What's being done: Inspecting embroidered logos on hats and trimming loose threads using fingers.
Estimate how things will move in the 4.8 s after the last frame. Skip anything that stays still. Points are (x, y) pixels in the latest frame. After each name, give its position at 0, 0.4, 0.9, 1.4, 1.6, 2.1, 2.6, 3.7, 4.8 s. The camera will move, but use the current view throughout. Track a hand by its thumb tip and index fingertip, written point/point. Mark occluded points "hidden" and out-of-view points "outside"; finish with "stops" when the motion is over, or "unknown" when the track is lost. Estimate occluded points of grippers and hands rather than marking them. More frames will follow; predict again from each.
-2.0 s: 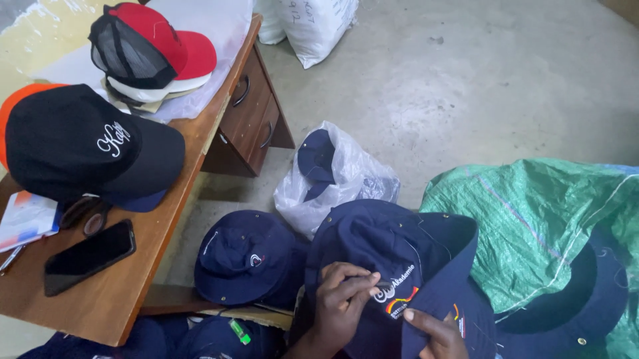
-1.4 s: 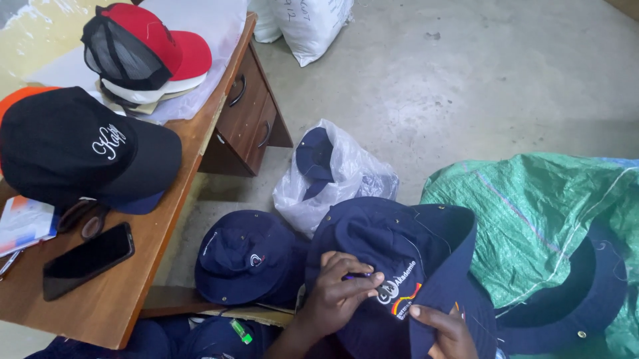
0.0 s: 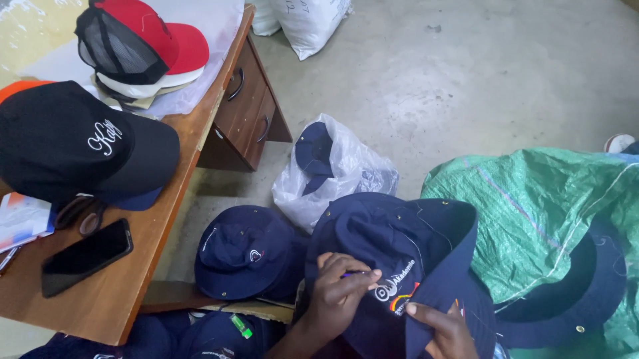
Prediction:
purple thread snips: (359, 274) (361, 277) (358, 278) (360, 283) (362, 276) (361, 282) (357, 278) (370, 291) (380, 292)
left hand: (376, 281)/(380, 279) (376, 286)/(379, 280) (373, 285)/(376, 279) (376, 288)/(377, 287) (377, 285)/(379, 282) (378, 287)/(379, 284) (375, 289)/(375, 274) (387, 293)/(380, 281) (387, 295)/(382, 281)
right hand: (404, 309)/(407, 275) (414, 303)/(402, 281) (417, 301)/(401, 289) (413, 302)/(401, 279) (413, 299)/(403, 276) (408, 302)/(395, 282) (407, 301)/(402, 266) (419, 282)/(412, 260) (414, 285)/(411, 262)

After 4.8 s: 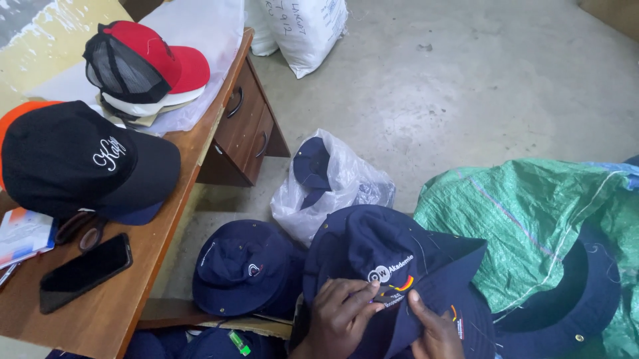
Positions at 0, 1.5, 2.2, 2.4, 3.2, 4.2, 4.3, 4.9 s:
navy embroidered bucket hat: (394, 269) (390, 268) (393, 267) (392, 268) (383, 262) stops
purple thread snips: (375, 297) (376, 293) (382, 290) (383, 289) (367, 288) (380, 283) stops
left hand: (383, 300)/(377, 286) (378, 302)/(381, 288) (376, 289)/(385, 284) (378, 290)/(386, 287) (382, 286)/(382, 290) (374, 284)/(384, 268) stops
right hand: (409, 291)/(407, 269) (404, 291)/(399, 274) (400, 298)/(396, 273) (398, 300)/(399, 276) (382, 303)/(385, 285) (413, 289)/(399, 275) stops

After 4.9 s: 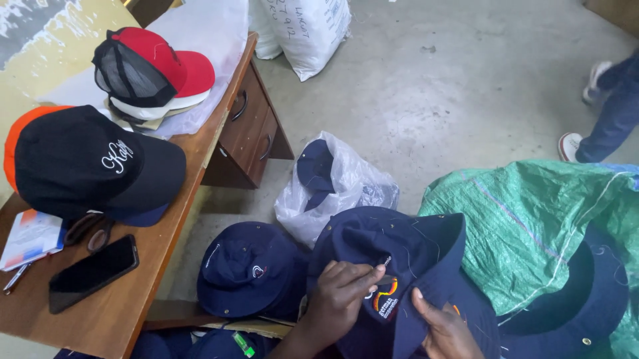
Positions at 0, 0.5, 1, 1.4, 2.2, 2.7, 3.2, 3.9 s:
purple thread snips: (377, 283) (367, 322) (348, 286) (359, 293) (382, 308) (380, 299) (371, 305) (364, 324)
left hand: (371, 283)/(384, 269) (379, 323)/(391, 283) (360, 285)/(354, 250) (362, 292)/(348, 257) (387, 309)/(381, 282) (380, 302)/(379, 283) (388, 310)/(382, 280) (378, 320)/(396, 302)
right hand: (413, 289)/(399, 275) (421, 293)/(408, 268) (406, 305)/(412, 279) (399, 305)/(399, 276) (392, 308)/(398, 280) (406, 306)/(413, 289) (417, 320)/(409, 310) (416, 310)/(395, 297)

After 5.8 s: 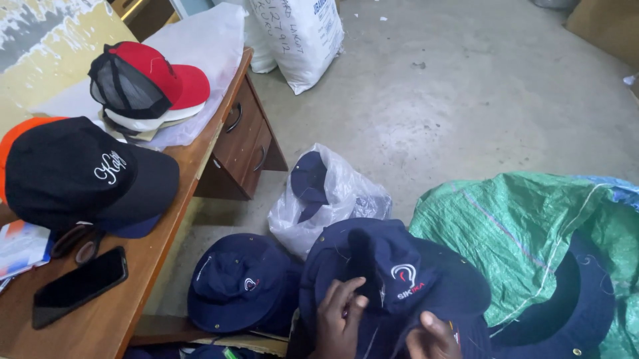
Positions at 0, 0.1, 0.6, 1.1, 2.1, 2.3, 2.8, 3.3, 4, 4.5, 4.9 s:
navy embroidered bucket hat: (397, 277) (396, 279) (397, 280) (396, 297) (384, 269) (387, 269) (387, 267) (388, 270) stops
purple thread snips: (348, 307) (357, 311) (292, 252) (304, 274) (342, 293) (352, 298) (354, 293) (352, 289) stops
left hand: (369, 302)/(367, 279) (386, 307)/(371, 284) (294, 262)/(298, 246) (316, 262)/(315, 246) (356, 302)/(359, 270) (361, 302)/(375, 292) (371, 311)/(375, 292) (370, 305)/(374, 288) (371, 308)/(374, 290) (370, 303)/(369, 284) (368, 303)/(369, 287)
right hand: (424, 315)/outside (420, 318)/outside (446, 319)/(424, 323) (417, 322)/(422, 339) (393, 304)/(396, 284) (396, 301)/(393, 278) (393, 301)/(392, 294) (394, 299)/(392, 278) (390, 298)/(386, 287) (392, 297)/(397, 298) (393, 296)/(386, 286)

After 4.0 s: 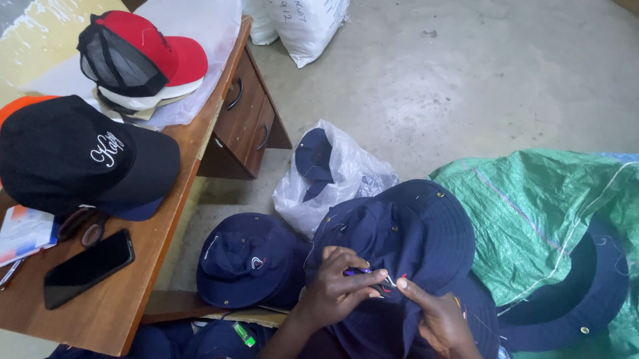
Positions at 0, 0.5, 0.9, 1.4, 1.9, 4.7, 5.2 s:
navy embroidered bucket hat: (395, 253) (396, 257) (397, 256) (396, 257) (395, 259) (323, 259) (332, 257)
purple thread snips: (362, 273) (359, 270) (360, 271) (362, 270) (365, 272) (265, 259) (257, 267)
left hand: (379, 291)/(384, 274) (378, 286)/(378, 268) (377, 286)/(379, 271) (380, 285)/(381, 272) (382, 285)/(384, 275) (283, 256)/(301, 246) (284, 255)/(302, 252)
right hand: (398, 281)/(394, 270) (400, 280)/(404, 281) (401, 279)/(395, 269) (403, 278)/(397, 276) (397, 283)/(389, 277) unknown

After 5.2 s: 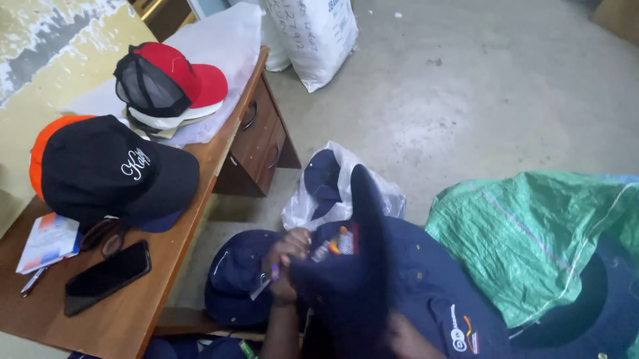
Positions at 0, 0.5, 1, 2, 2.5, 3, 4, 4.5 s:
navy embroidered bucket hat: (341, 269) (380, 285) (366, 281) (247, 271) (263, 276) stops
navy embroidered bucket hat: (436, 304) (436, 304) (436, 304) (436, 304) (436, 304) (453, 288) (421, 266) (421, 268)
purple thread snips: (273, 274) (354, 326) (319, 329) hidden hidden (387, 302) (316, 268) (336, 262)
left hand: (298, 264)/(314, 263) (371, 307)/(374, 306) (349, 328)/(368, 335) (237, 270)/(241, 266) (337, 265)/(345, 266) (383, 306)/(391, 290) (339, 260)/(341, 263) (338, 254)/(340, 248)
right hand: (368, 327)/(360, 296) (438, 300)/(433, 286) (395, 324)/(397, 288) (396, 298)/(387, 289) unknown

